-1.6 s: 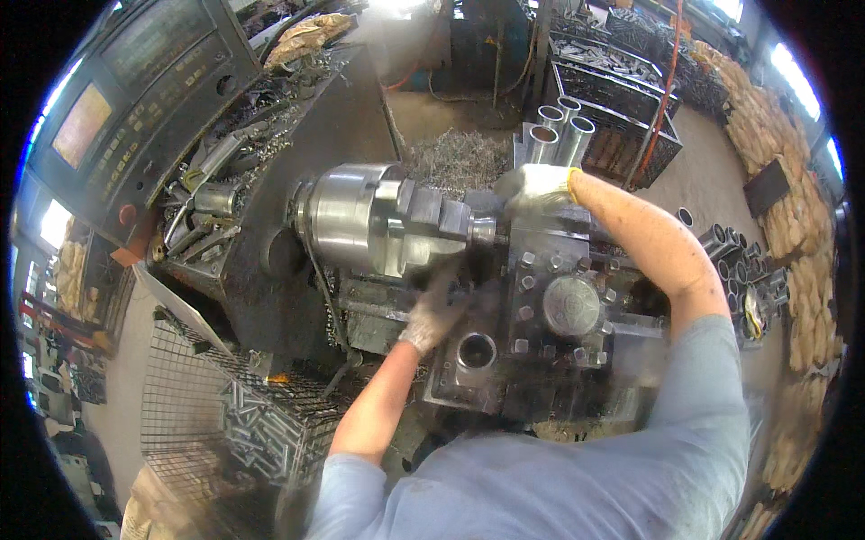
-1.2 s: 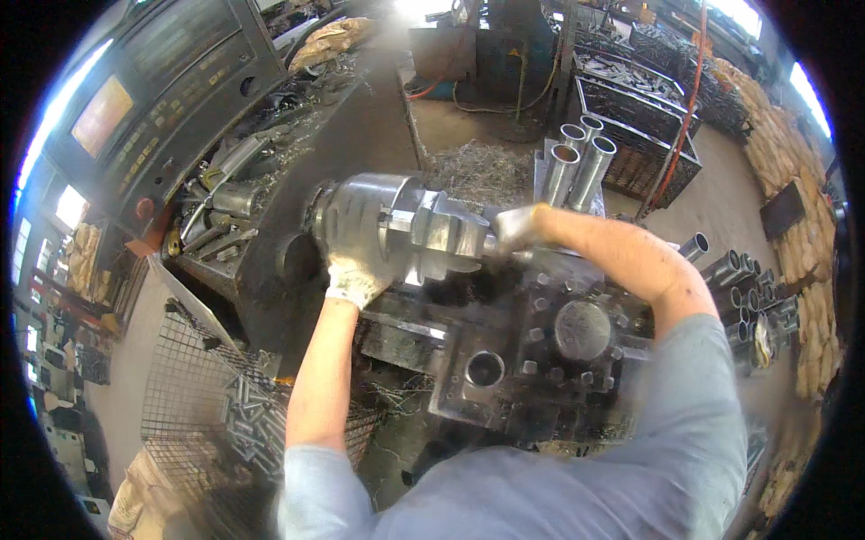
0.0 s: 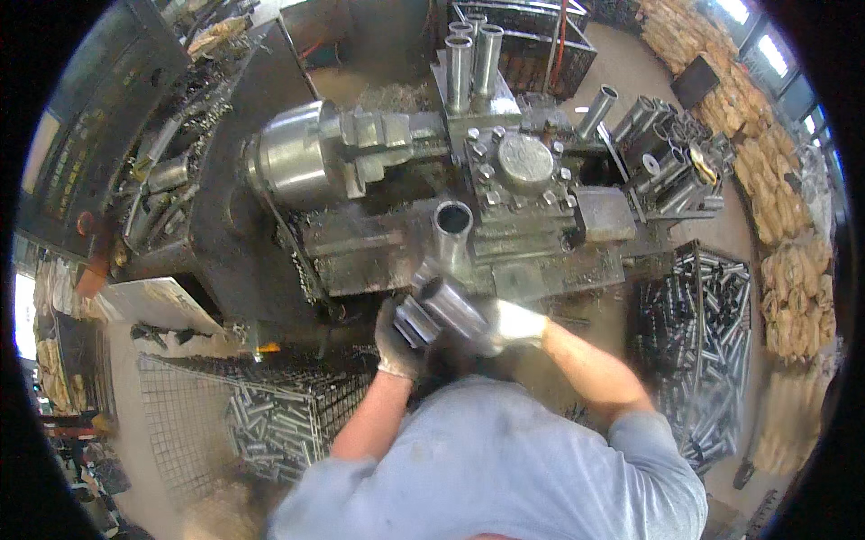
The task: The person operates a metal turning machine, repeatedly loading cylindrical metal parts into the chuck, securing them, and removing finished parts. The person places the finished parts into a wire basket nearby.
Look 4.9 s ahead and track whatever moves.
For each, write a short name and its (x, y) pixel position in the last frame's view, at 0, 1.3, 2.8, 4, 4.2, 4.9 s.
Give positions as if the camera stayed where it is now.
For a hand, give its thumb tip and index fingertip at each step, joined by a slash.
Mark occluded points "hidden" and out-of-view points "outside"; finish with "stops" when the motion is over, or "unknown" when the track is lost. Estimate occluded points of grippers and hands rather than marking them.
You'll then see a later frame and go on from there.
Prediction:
flared steel tube: (456, 310) (538, 267) (538, 267) (538, 267) (541, 273) outside
flared steel tube: (450, 236) (391, 256) (430, 139) (429, 136) (429, 136) hidden
split metal clamping sleeve: (416, 324) (393, 252) hidden hidden hidden hidden
left hand: (384, 301)/(409, 291) (331, 246)/(367, 225) (257, 373)/(268, 374) (346, 333)/(340, 327) (429, 398)/(419, 396) outside
right hand: (466, 348)/(457, 313) (389, 294)/(409, 272) (433, 158)/(415, 136) (591, 290)/(591, 268) (565, 285)/(566, 244) outside

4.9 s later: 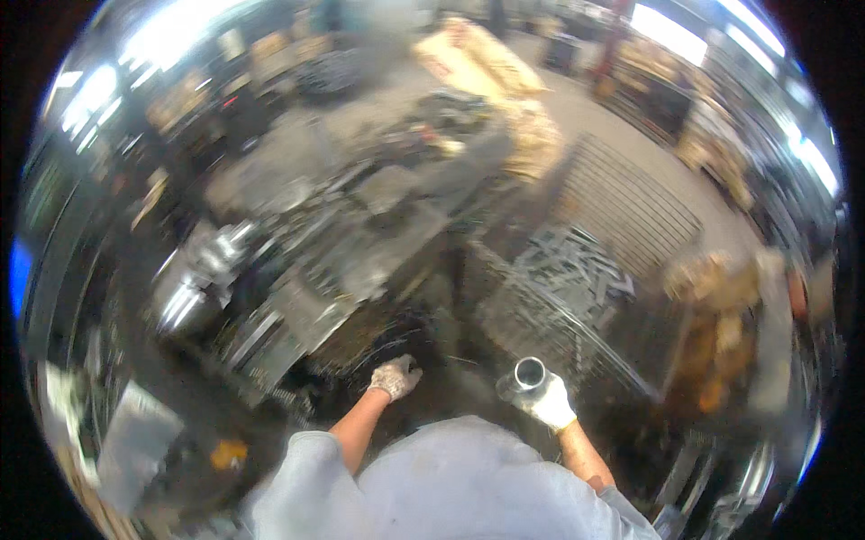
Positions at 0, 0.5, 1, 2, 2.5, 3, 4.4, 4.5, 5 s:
flared steel tube: (523, 379) (365, 253) (348, 243) (348, 243) (348, 243) (348, 243) (274, 348) (263, 338) (219, 201)
flared steel tube: (241, 235) (241, 235) (241, 235) (253, 236) (260, 198) (305, 310) hidden hidden hidden
split metal clamping sleeve: hidden hidden hidden hidden hidden hidden (296, 299) (297, 299) (233, 198)
left hand: (421, 373)/(412, 365) (279, 472)/(274, 474) (257, 478)/(263, 473) (222, 318)/(182, 300) (202, 272)/(185, 257) (294, 293)/(301, 289) (254, 339)/(276, 329) (245, 331)/(265, 317) (283, 295)/(276, 289)
right hand: (507, 391)/(518, 378) (369, 283)/(371, 263) (318, 166)/(312, 160) (274, 238)/(270, 234) (286, 176)/(282, 170) (308, 311)/(317, 319) (315, 302)/(319, 292) (298, 305)/(307, 299) (257, 199)/(230, 184)

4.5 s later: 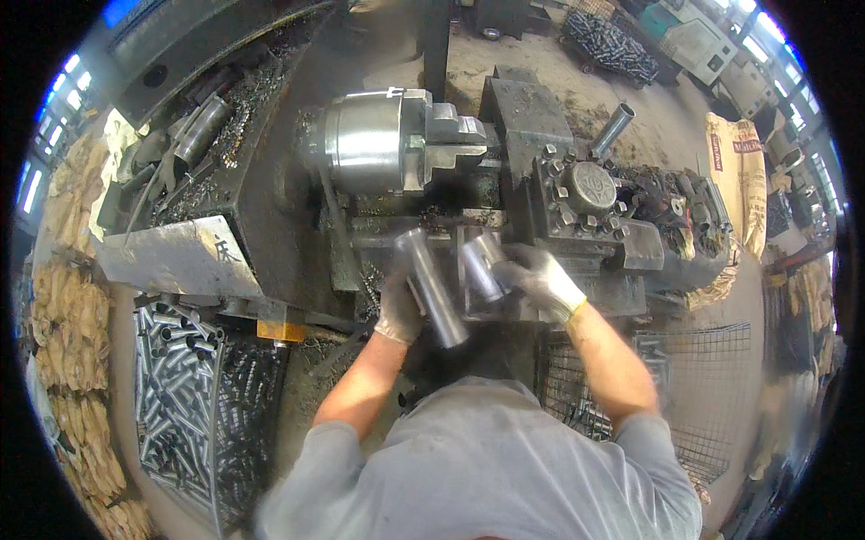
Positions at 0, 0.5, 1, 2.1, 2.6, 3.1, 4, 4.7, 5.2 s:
flared steel tube: (431, 288) (511, 115) (493, 146) (498, 145) (498, 145) hidden hidden hidden hidden
flared steel tube: hidden hidden hidden hidden hidden hidden hidden (228, 423) (179, 452)
split metal clamping sleeve: (485, 266) (519, 120) hidden hidden hidden hidden hidden hidden hidden
left hand: (408, 250)/(438, 251) (467, 240)/(462, 225) (285, 357)/(302, 350) (299, 52)/(269, 14) (405, 318)/(398, 310) outside outside (205, 477)/(205, 476) (177, 452)/(183, 451)
right hand: (486, 278)/(489, 269) (544, 149)/(526, 103) (512, 173)/(504, 151) (547, 306)/(543, 286) (493, 352)/(482, 338) (378, 488)/(372, 483) (298, 508)/(295, 502) (237, 425)/(238, 421) (188, 428)/(194, 427)

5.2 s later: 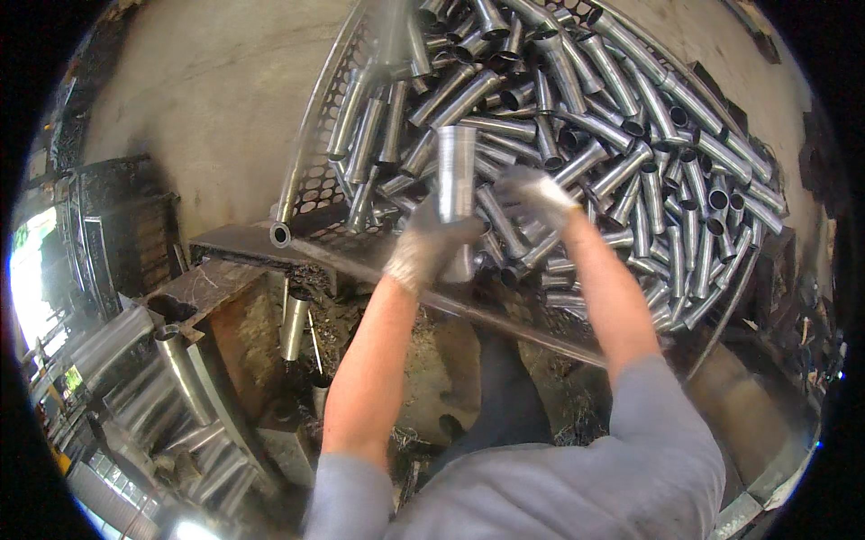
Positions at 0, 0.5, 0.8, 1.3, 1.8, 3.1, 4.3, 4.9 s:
flared steel tube: (260, 529) (260, 529) (260, 529) (260, 529) (260, 529) outside outside outside
flared steel tube: (457, 200) (385, 455) (410, 491) outside (313, 531) outside outside outside
flared steel tube: hidden (511, 226) (421, 448) outside (214, 507) stops
split metal clamping sleeve: hidden hidden hidden hidden hidden hidden (329, 537) (327, 517)
left hand: (478, 236)/(462, 212) (402, 461)/(390, 462) (423, 490)/(421, 490) (358, 535)/(352, 535) (320, 523)/(304, 522) (267, 538)/(248, 538) (325, 539)/(315, 534) outside
right hand: (510, 191)/(502, 186) (500, 214)/(503, 201) (410, 441)/(410, 414) outside (217, 502)/(206, 493) (231, 528)/(208, 517) (330, 534)/(319, 526) (337, 519)/(327, 515)

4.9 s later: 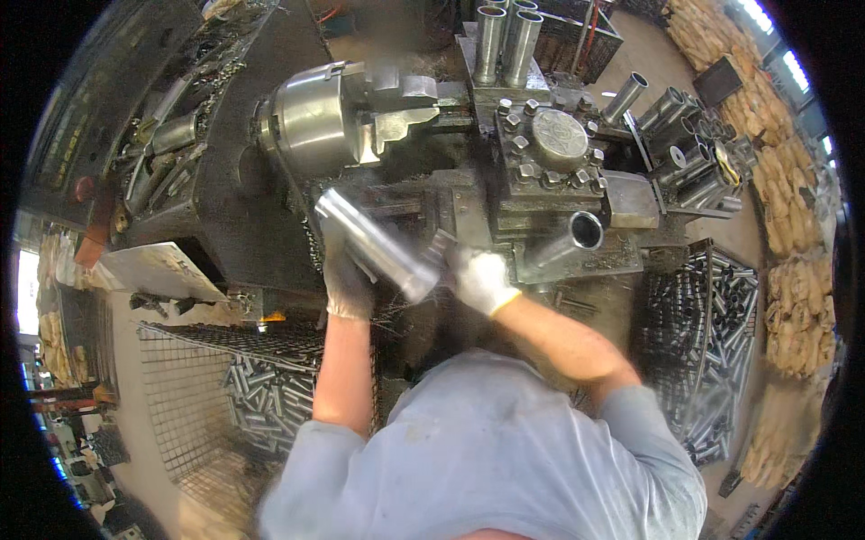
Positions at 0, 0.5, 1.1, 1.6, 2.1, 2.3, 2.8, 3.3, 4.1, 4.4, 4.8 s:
flared steel tube: (564, 244) (564, 244) (564, 244) (564, 244) (564, 244) (564, 244) (564, 244) (516, 302) outside outside outside
flared steel tube: (376, 244) (440, 245) (464, 100) (458, 107) (456, 102) (456, 102) (456, 102) (456, 102) hidden hidden hidden
left hand: (320, 224)/(352, 212) (392, 239)/(422, 224) (373, 241)/(367, 231) (256, 347)/(270, 350) (215, 316)/(193, 316) (141, 160)/(115, 151) (348, 291)/(338, 277) (448, 432)/(433, 425) (544, 538)/(540, 529) outside/(616, 536) (606, 538)/(601, 533)
right hand: (448, 272)/(457, 252) (426, 278)/(449, 237) (493, 113)/(484, 95) (480, 125)/(482, 119) (614, 126)/(610, 110) (638, 204)/(639, 190) (616, 276)/(616, 251) (505, 299)/(504, 290) outside outside outside

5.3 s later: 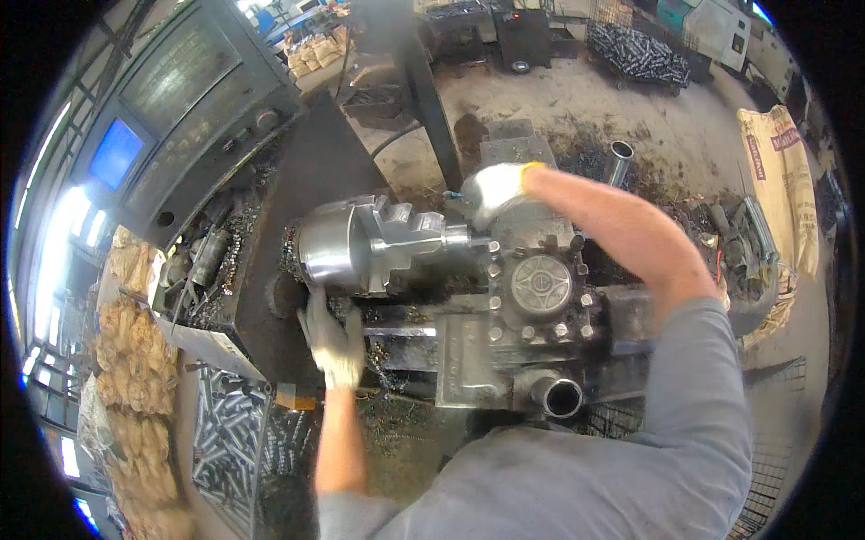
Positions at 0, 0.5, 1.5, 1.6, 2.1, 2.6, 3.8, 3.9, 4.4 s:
flared steel tube: (457, 238) (452, 232) (464, 381) (474, 393) hidden hidden hidden hidden hidden
flared steel tube: (554, 396) (554, 396) (554, 396) (554, 396) (554, 396) (431, 421) (508, 178) (495, 202) (472, 233)
split metal clamping sleeve: hidden hidden (466, 376) (451, 396) (411, 404) (464, 360) (515, 177) (503, 198) hidden
left hand: (352, 313)/(321, 290) (363, 244)/(341, 211) (463, 372)/(469, 360) (436, 369)/(455, 370) (394, 370)/(428, 378) (420, 380)/(445, 389) (481, 284)/(481, 263) (462, 325)/(457, 306) (302, 410)/(314, 406)
right hand: (479, 226)/(486, 210) (472, 260)/(480, 244) (481, 422)/(501, 403) (488, 435)/(503, 414) (686, 467)/(708, 450) (462, 421)/(466, 384) (545, 213)/(532, 159) (538, 199)/(524, 179) (490, 256)/(486, 226)

